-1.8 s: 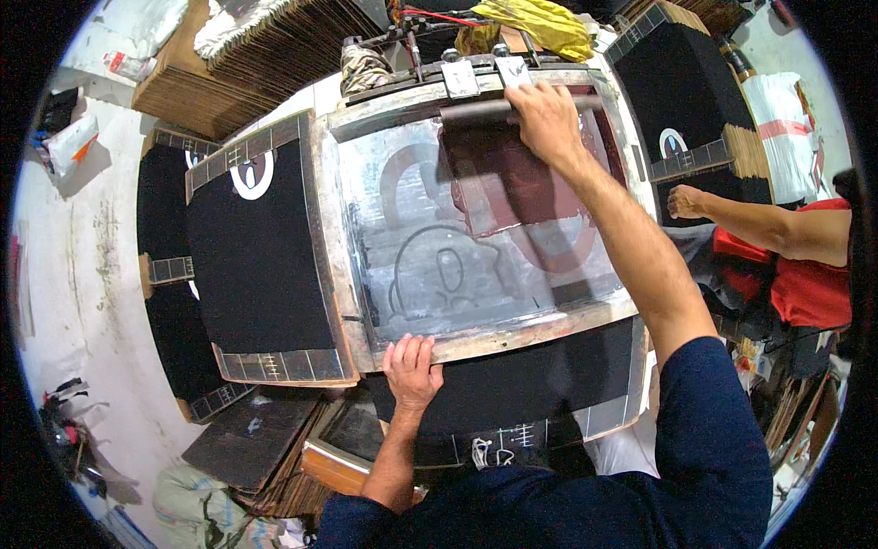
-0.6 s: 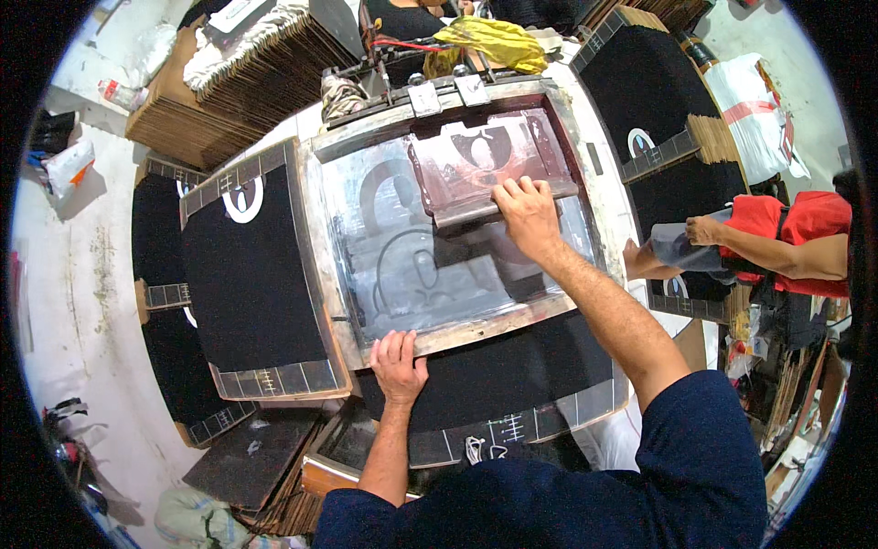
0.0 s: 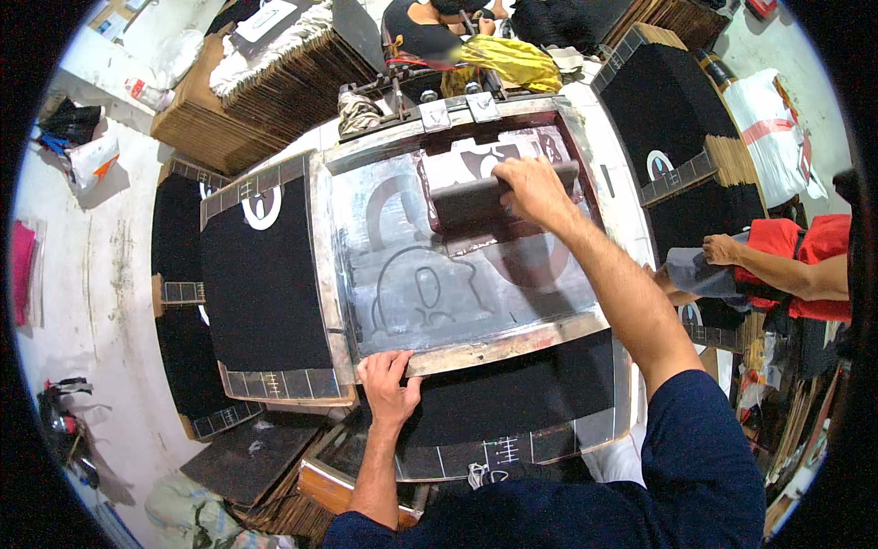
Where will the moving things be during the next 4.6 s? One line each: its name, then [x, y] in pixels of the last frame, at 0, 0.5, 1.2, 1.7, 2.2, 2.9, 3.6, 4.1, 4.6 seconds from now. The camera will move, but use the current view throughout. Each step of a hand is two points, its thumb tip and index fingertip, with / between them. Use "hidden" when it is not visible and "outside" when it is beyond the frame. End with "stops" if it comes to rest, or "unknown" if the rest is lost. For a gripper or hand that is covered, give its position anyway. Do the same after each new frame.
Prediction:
squeegee: [499, 196] [444, 134] stops
wooden screen printing frame: [469, 236] [466, 240] [462, 102] [483, 4] [468, 20] [385, 84] [401, 67] [423, 63] [394, 26]
board with black printed fabric: [272, 284] [272, 284] [272, 284] [272, 284] [272, 284] [345, 321] [392, 313] [462, 309] [480, 312]
left hand: [416, 374]/[410, 354] [416, 375]/[408, 354] [266, 320]/[229, 306] [373, 391]/[340, 369] [360, 382]/[345, 353] [486, 389]/[480, 360] [305, 413]/[314, 422] [383, 400]/[361, 391] [392, 409]/[369, 402]
right hand: [508, 198]/[497, 177] [497, 150]/[504, 120] outside outside outside [298, 25]/[367, 12] outside outside outside

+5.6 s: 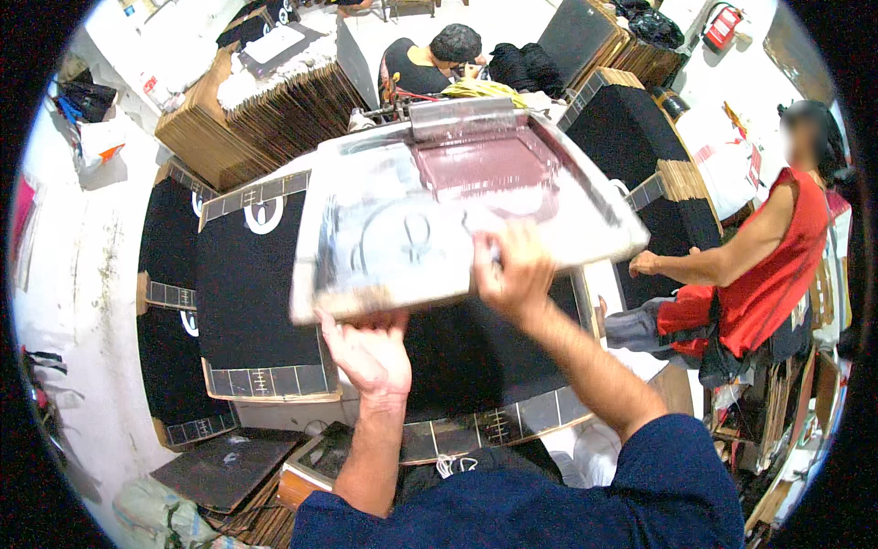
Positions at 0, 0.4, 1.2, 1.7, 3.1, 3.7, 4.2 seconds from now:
squeegee: [469, 119] [469, 119] [462, 116] [469, 113] [448, 90] stops
wooden screen printing frame: [453, 203] [450, 236] [450, 236] [450, 236] [460, 235] [446, 87] [468, 61]
left hand: [332, 324]/[354, 298] [437, 346]/[408, 328] [417, 354]/[410, 337] [417, 355]/[408, 337] [427, 341]/[415, 319] [316, 303]/[280, 295] [351, 390]/[331, 360]
right hand: [478, 241]/[485, 231] [474, 165]/[478, 126] [493, 202]/[482, 192] [497, 213]/[489, 200] [506, 232]/[509, 206] [513, 2]/[537, 19] outside

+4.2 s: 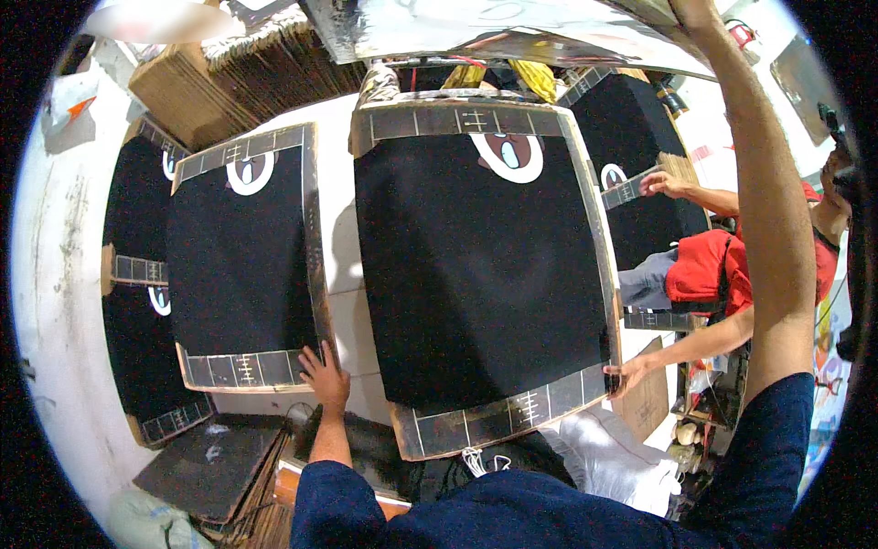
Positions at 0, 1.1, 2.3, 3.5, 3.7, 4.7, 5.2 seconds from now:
squeegee: [723, 111] [723, 111] [723, 111] [723, 111] [723, 111] [526, 117] [539, 173]
wooden screen printing frame: [508, 27] [473, 30] [462, 19] [507, 86] [498, 155] [464, 216] [464, 216]
board with black printed fabric: [247, 261] [400, 321] [484, 289] [515, 302] stops
left hand: [343, 372]/[322, 340] [558, 403]/[550, 378] [401, 396]/[363, 390] [405, 349]/[355, 330] [345, 324]/[380, 261] [431, 337]/[428, 313] [436, 334]/[433, 310]
right hand: outside outside outside [599, 37]/[599, 42] [574, 185]/[575, 176] [496, 138]/[496, 118] [518, 202]/[519, 185]

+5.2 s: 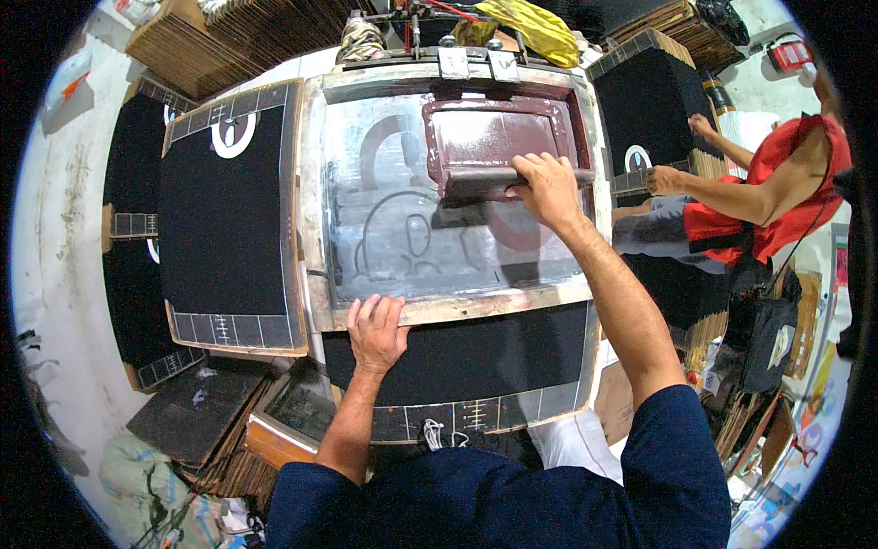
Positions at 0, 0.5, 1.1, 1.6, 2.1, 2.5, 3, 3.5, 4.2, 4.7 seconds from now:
squeegee: [516, 180] [502, 131] [484, 104] [536, 163] [542, 98] [550, 129] [516, 154] [502, 110] [502, 104] [500, 99]
right hand: [514, 188]/[517, 169] [516, 141]/[510, 130] [486, 108]/[469, 94] [520, 175]/[509, 160] [517, 100]/[511, 89] [521, 130]/[524, 118] [513, 155]/[514, 138] [510, 118]/[509, 104] [505, 109]/[505, 94] [502, 103]/[505, 87]

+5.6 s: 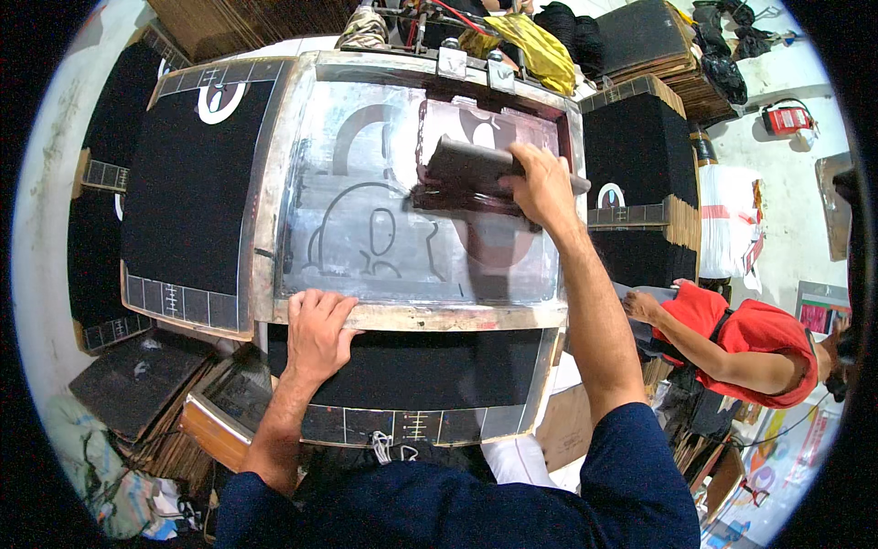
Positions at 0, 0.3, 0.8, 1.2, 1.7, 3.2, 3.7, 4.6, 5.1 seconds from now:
squeegee: [505, 170] [488, 99] [529, 15] stops
wooden screen printing frame: [423, 192] [421, 188] [422, 183] [510, 77] outside outside outside outside [497, 56]
board with black printed fabric: [196, 195] [196, 195] [196, 195] [196, 195] [196, 195] [373, 273] [398, 257] [430, 265] [434, 330]
left hand: [355, 329]/[353, 301] [352, 328]/[354, 298] [361, 330]/[356, 299] [243, 265]/[214, 238] [243, 306]/[247, 306] [374, 436]/[370, 434] [278, 359]/[258, 362] [311, 370]/[273, 357] [253, 270]/[263, 216]
right hand: [508, 181]/[508, 150] [499, 113]/[500, 80] [479, 279]/[501, 246] [708, 62]/[693, 61] outside unknown

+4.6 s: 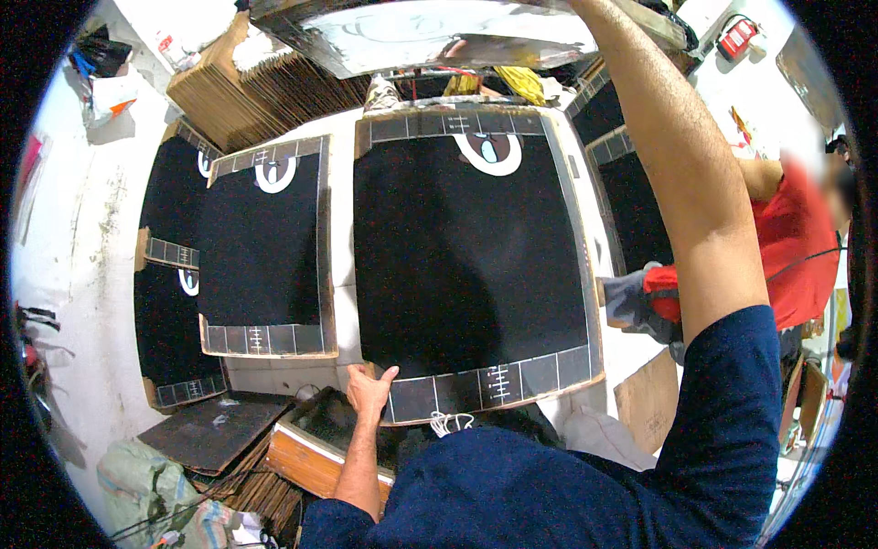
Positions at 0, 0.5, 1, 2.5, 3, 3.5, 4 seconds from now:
squeegee: [481, 68] [481, 68] [481, 68] [488, 125] [498, 176] [500, 155] [474, 117]
wooden screen printing frame: [460, 30] [472, 103] [458, 206] stops
left hand: [395, 369]/[361, 367] [363, 236]/[357, 221] [384, 291]/[385, 302] [415, 316]/[415, 293] [417, 316]/[413, 289] [417, 306]/[414, 282] [415, 308]/[413, 283]
right hand: outside [531, 47]/[538, 52] [500, 185]/[506, 161] [489, 137]/[491, 124] [507, 187]/[502, 180] [504, 168]/[499, 152] [481, 121]/[477, 99]

